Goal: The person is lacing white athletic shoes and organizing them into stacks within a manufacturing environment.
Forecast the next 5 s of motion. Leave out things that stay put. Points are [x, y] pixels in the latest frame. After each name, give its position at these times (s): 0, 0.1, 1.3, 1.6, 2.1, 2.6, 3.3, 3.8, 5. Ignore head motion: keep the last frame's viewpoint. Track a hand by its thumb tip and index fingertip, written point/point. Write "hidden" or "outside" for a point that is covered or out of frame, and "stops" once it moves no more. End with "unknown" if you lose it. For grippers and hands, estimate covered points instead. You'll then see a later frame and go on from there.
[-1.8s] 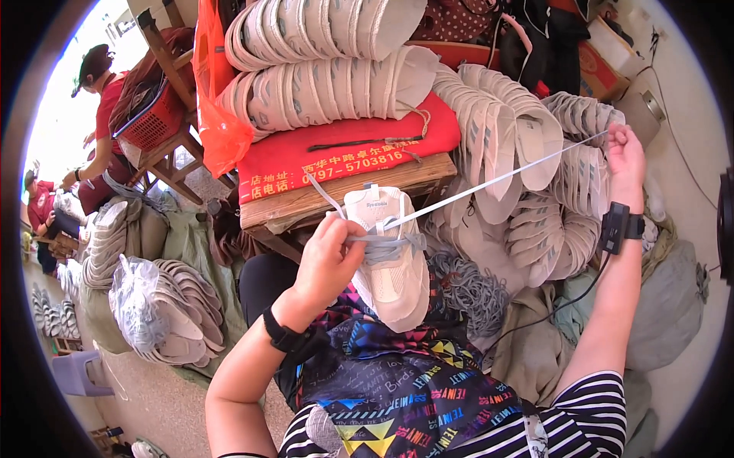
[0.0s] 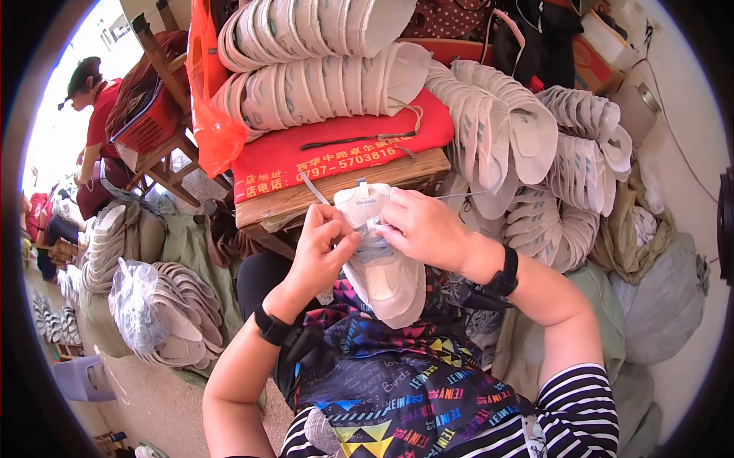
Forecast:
left hand: [357, 239]/[351, 238] [358, 237]/[350, 237] [261, 223]/[260, 214] [205, 234]/[205, 224] [337, 239]/[338, 231] [340, 233]/[336, 218] [302, 218]/[300, 214] [317, 231]/[310, 222] [316, 225]/[307, 231]
right hand: [386, 227]/[390, 218] [383, 230]/[391, 224] [390, 211]/[408, 231] [403, 207]/[420, 224] [391, 225]/[388, 208] [393, 233]/[390, 226] [406, 245]/[396, 240] [387, 236]/[385, 221] [384, 224]/[391, 220]

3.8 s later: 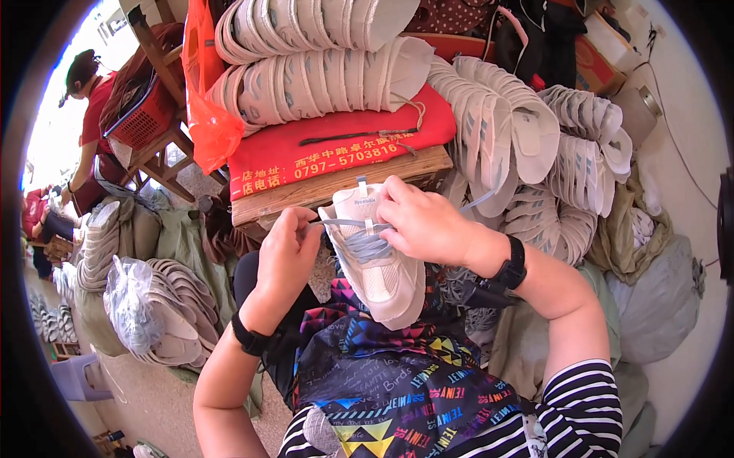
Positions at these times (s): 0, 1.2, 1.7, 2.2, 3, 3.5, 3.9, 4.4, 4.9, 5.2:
left hand: [315, 230]/[309, 220] [315, 224]/[306, 230] [318, 232]/[308, 241] [301, 216]/[300, 218] [320, 234]/[314, 236] [329, 242]/[326, 242] [344, 226]/[339, 218] [298, 218]/[303, 240] [278, 216]/[297, 213] [338, 234]/[336, 212]
right hand: [388, 235]/[385, 220] [385, 222]/[392, 218] [386, 227]/[393, 226] [393, 213]/[396, 206] [388, 222]/[380, 206] [385, 222]/[381, 204] [382, 223]/[382, 206] [382, 221]/[387, 213] [387, 226]/[388, 215] [373, 236]/[381, 233]

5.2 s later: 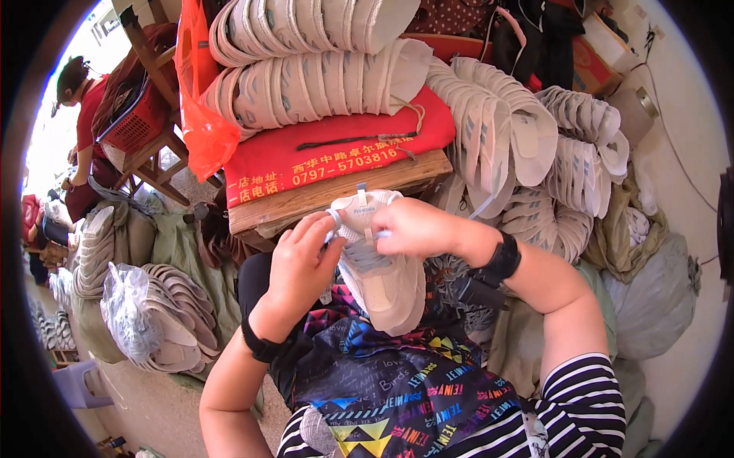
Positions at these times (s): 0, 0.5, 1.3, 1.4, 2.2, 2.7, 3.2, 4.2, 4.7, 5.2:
gray-blue shoelace: [366, 252] [372, 249] [371, 246] [370, 245] [374, 244] [372, 246] [370, 247] [370, 249] [372, 245] [382, 248]
left hand: [340, 242]/[339, 219] [349, 244]/[345, 236] [248, 231]/[249, 245] [220, 231]/[223, 238] [132, 271]/[144, 258] [309, 230]/[314, 228] [331, 247]/[332, 257] [329, 251]/[333, 235] [344, 241]/[337, 241] [366, 171]/[375, 191]
right hand: [376, 243]/[383, 239] [391, 239]/[390, 236] [402, 228]/[404, 225] [413, 227]/[415, 226] [586, 182]/[583, 172] [414, 213]/[411, 210] [403, 227]/[408, 229] [401, 231]/[397, 219] [382, 218]/[393, 220] [369, 141]/[375, 148]

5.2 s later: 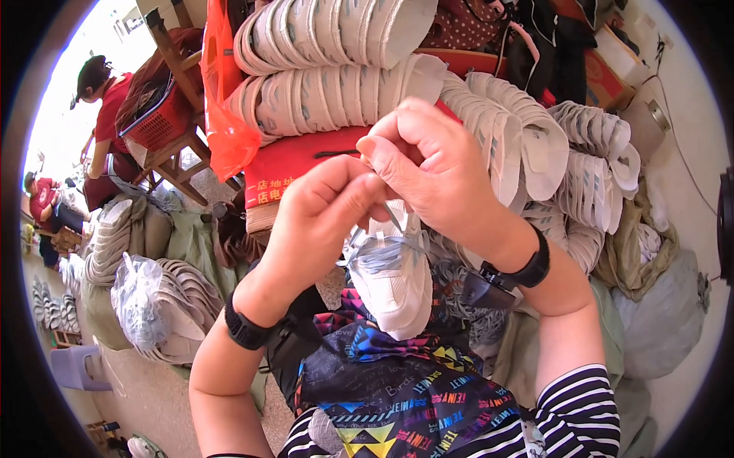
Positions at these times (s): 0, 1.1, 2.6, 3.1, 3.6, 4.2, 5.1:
left hand: [371, 177]/[379, 195] [248, 233]/[254, 227] [326, 238]/[327, 233] [336, 248]/[336, 257] [339, 248]/[337, 256] [336, 248]/[339, 235] [351, 176]/[360, 174]
right hand: [374, 149]/[380, 156] [463, 171]/[461, 174] [417, 213]/[419, 214] [412, 233]/[416, 233] [411, 228]/[417, 226] [413, 231]/[410, 218] [359, 187]/[347, 192]

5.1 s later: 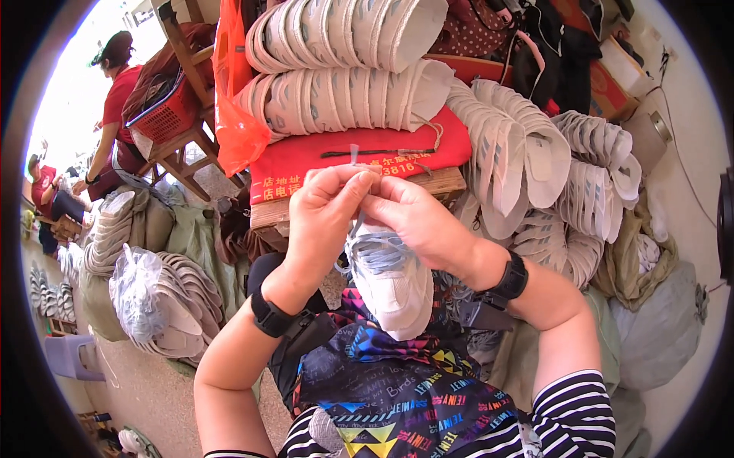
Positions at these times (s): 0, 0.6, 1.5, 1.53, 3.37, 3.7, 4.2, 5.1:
white shoe upper: [391, 275] [389, 267] [387, 267] [387, 267] [393, 264] [423, 291] [611, 131] [455, 26]
gray-blue shoelace: [380, 248] [384, 247] [379, 250] [380, 249] [387, 246] [441, 223] [580, 158] hidden
left hand: [359, 176]/[368, 174] [310, 224]/[314, 220] [334, 239]/[330, 240] [335, 238]/[332, 239] [356, 236]/[345, 207] [370, 258]/[379, 203] [324, 216]/[320, 209] [339, 157]/[339, 147]
right hand: [367, 186]/[355, 191] [430, 204]/[424, 214] [418, 227]/[423, 224] [419, 226]/[424, 223] [417, 192]/[392, 213] [474, 232]/[425, 231] [636, 155]/[607, 97] [414, 22]/[408, 22]

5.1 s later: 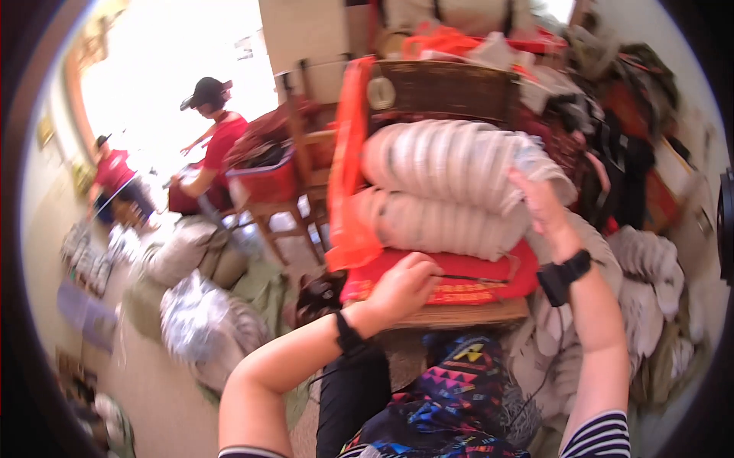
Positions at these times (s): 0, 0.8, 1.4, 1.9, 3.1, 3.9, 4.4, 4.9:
white shoe upper: [539, 174] [534, 165] [534, 178] [534, 183] [533, 185] [534, 198] [540, 204] [538, 196]
stack of nested white shoe uppers: [450, 160] [452, 162] [458, 164] [465, 164] [456, 169] [456, 175] [459, 176] [450, 180]
dark threading tool with string: [473, 281] [473, 281] [473, 281] [472, 281] [544, 181] hidden hidden hidden
left hand: [431, 281]/[433, 272] [454, 279]/[460, 270] [486, 235]/[514, 219] [483, 232]/[511, 219] [442, 227]/[453, 211] [349, 174]/[351, 174] [358, 169]/[369, 173] [335, 170]/[358, 172]
right hand: [508, 170]/[502, 164] [495, 177]/[492, 166] [514, 179]/[508, 175] [491, 293]/[489, 287] [538, 186]/[533, 185] [548, 192]/[542, 183] [550, 190]/[540, 179] [546, 179]/[539, 173]

